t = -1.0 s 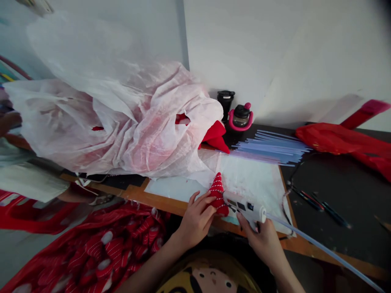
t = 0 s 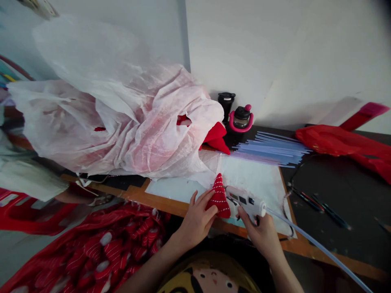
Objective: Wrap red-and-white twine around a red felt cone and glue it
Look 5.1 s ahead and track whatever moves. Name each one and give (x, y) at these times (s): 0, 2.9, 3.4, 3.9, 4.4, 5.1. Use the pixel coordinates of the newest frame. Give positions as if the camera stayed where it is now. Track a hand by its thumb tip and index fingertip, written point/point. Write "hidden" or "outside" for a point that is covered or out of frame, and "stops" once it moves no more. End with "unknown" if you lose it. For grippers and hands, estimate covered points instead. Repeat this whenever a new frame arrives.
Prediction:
white hot glue gun: (247, 203) (274, 202) stops
red felt cone wrapped with twine: (219, 198) (232, 236) stops
printed paper worksheet: hidden (185, 187) (213, 172) (236, 153) (246, 135) (246, 132)
left hand: (211, 212)/(216, 216) (162, 197)/(160, 186) (191, 180)/(193, 168) (212, 157)/(217, 148) (219, 135)/(226, 122) (220, 129)/(228, 117)
right hand: (239, 209)/(238, 214) (277, 204)/(283, 200) (284, 201)/(291, 205) (278, 208)/(276, 207) (179, 221)/(186, 190) (171, 208)/(186, 180)

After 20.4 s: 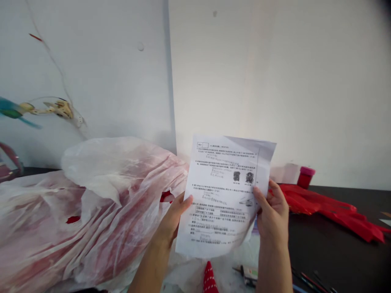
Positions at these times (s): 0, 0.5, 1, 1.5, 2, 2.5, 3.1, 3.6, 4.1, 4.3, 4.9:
right hand: (256, 187)/(263, 179) (255, 187)/(261, 179) (280, 192)/(287, 190) (282, 195)/(293, 193) (281, 206)/(288, 195) (286, 216)/(290, 203) (289, 213)/(290, 209) (281, 198)/(290, 198) (287, 201)/(297, 201) (290, 204)/(299, 201) (290, 210)/(297, 202)

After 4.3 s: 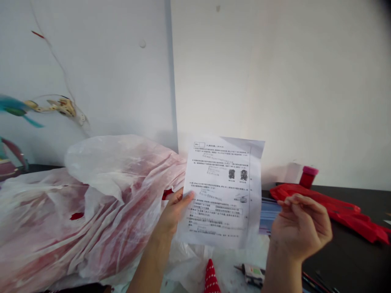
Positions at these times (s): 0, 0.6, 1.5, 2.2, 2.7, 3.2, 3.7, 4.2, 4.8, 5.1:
right hand: (293, 204)/(303, 202) (294, 210)/(302, 202) (287, 199)/(309, 196) (286, 209)/(304, 198) (293, 221)/(306, 207) (294, 209)/(311, 204) (288, 202)/(309, 197) (295, 215)/(314, 209) (289, 203)/(310, 200) (291, 209)/(313, 203)

